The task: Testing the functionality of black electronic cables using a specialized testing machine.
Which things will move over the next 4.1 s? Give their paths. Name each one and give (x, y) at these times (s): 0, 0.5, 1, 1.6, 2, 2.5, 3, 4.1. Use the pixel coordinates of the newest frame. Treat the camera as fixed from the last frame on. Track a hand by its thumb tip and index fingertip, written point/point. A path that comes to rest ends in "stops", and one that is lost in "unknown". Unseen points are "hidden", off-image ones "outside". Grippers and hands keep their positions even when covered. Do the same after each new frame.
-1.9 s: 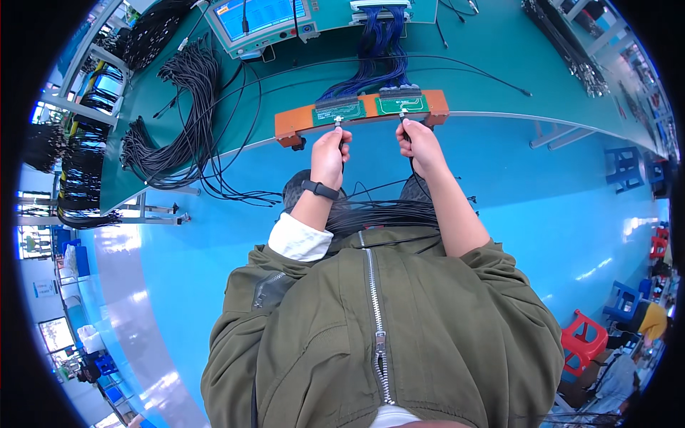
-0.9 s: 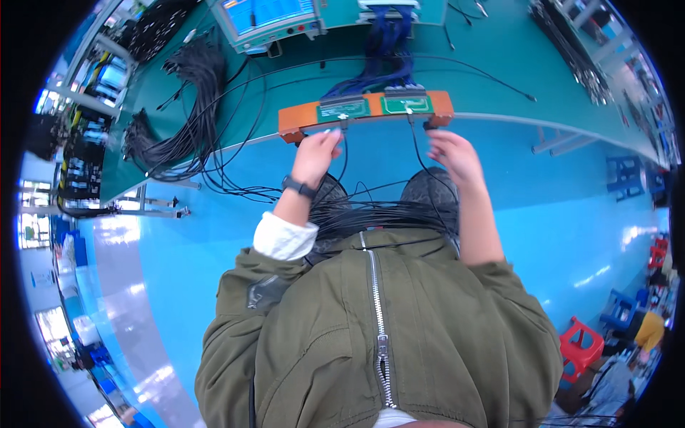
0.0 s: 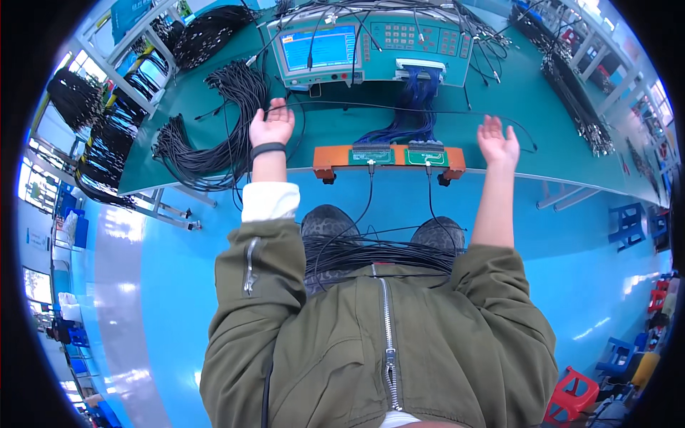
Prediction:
black cable with connectors: (385, 107) (380, 253) (385, 271) (388, 266) (393, 262) (393, 270) (394, 273) (383, 264)
left hand: (259, 107)/(273, 102) (179, 219)/(182, 220) (188, 232)/(190, 225) (361, 176)/(362, 189) (365, 156)/(376, 168) (368, 170)/(376, 181) (366, 169)/(376, 178) (289, 180)/(294, 178)
right hand: (514, 127)/(497, 124) (598, 233)/(595, 230) (585, 255)/(581, 246) (434, 175)/(427, 185) (429, 172)/(420, 179) (430, 172)/(422, 180) (431, 167)/(420, 175) (393, 175)/(367, 190)

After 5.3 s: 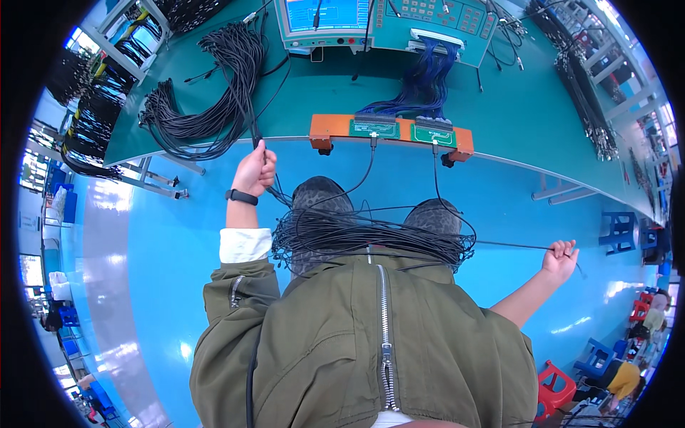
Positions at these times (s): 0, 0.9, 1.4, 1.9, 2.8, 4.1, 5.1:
black cable with connectors: (396, 234) (381, 254) (401, 276) (410, 272) (408, 271) (409, 274) (376, 266)
left hand: (262, 142)/(273, 156) (189, 190)/(200, 178) (355, 132)/(364, 147) (377, 148)/(383, 166) (372, 142)/(382, 149) (369, 148)/(375, 153) (273, 158)/(277, 171)
right hand: (577, 246)/(575, 243) (567, 248)/(568, 243) (445, 131)/(437, 145) (440, 153)/(431, 163) (439, 152)/(431, 163) (464, 176)/(464, 170) (468, 172)/(461, 169)

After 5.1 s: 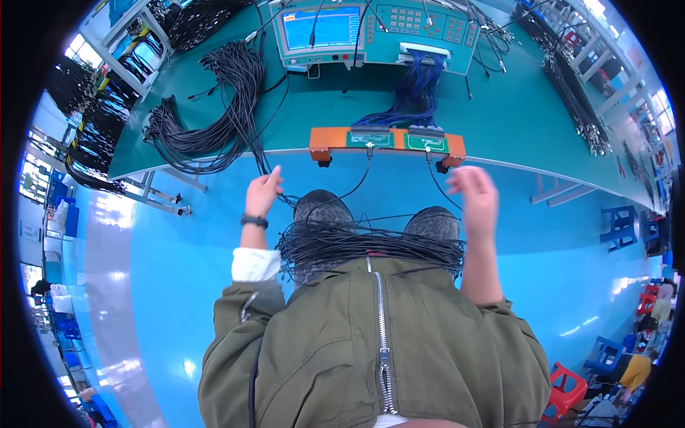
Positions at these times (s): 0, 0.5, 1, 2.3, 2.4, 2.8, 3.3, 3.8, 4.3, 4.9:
black cable with connectors: (380, 257) (380, 257) (380, 257) (380, 257) (380, 257) (380, 257) (405, 268) (398, 265) (395, 266) (395, 271)
black cable with connectors: hidden hidden (287, 128) (373, 272) (372, 273) (377, 256) stops
left hand: (276, 170)/(279, 183) (272, 166)/(266, 182) (346, 212)/(334, 224) (186, 204)/(195, 199) (235, 170)/(247, 169) (354, 156)/(363, 166) (341, 163)/(350, 174) (338, 168)/(347, 179) (332, 170)/(342, 181) (330, 172)/(339, 183)
right hand: (461, 174)/(455, 171) (363, 229)/(358, 234) (306, 141)/(297, 153) (533, 211)/(531, 195) (486, 173)/(471, 172) (447, 155)/(434, 158) (428, 158)/(423, 161) (426, 164)/(432, 165) (435, 161)/(422, 163) (435, 155)/(423, 158)

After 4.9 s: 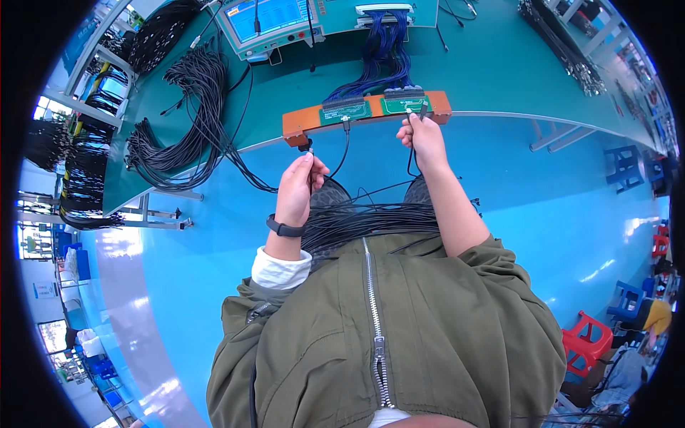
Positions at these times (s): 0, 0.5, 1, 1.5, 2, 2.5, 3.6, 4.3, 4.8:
black cable with connectors: (391, 251) (395, 252) (395, 252) (395, 252) (395, 252) (395, 252) (395, 252) (374, 231) (380, 236)
black cable with connectors: (370, 234) (376, 238) (378, 242) (379, 238) (379, 245) (370, 246) (374, 234) (342, 244) (347, 246)
left hand: (308, 158)/(320, 166) (284, 171)/(297, 179) (282, 170)/(293, 172) (271, 178)/(285, 180) (276, 188)/(291, 192) (300, 129)/(311, 136) (322, 122)/(333, 129) (205, 217)/(217, 221) (230, 212)/(242, 218)
right hand: (418, 117)/(405, 122) (499, 131)/(485, 126) (510, 140)/(497, 136) (510, 142)/(497, 139) (490, 141)/(477, 139) (418, 110)/(410, 122) (440, 108)/(433, 114) (353, 123)/(340, 127) (348, 131)/(349, 138)

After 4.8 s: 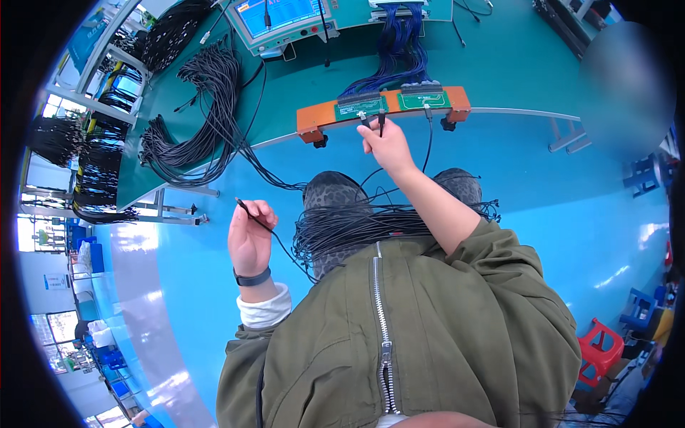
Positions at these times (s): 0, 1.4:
right hand: (365, 126)/(366, 133) (389, 120)/(377, 129)

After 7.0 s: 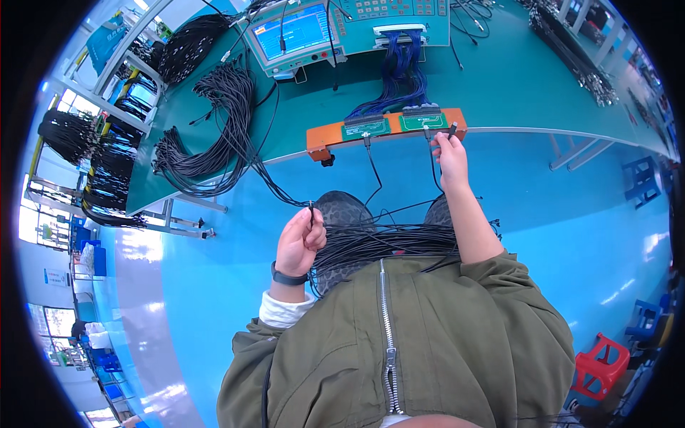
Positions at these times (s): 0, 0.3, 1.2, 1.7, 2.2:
right hand: (442, 135)/(435, 137) (443, 135)/(435, 136) (448, 133)/(441, 135) (383, 144)/(374, 149) (373, 149)/(361, 153)

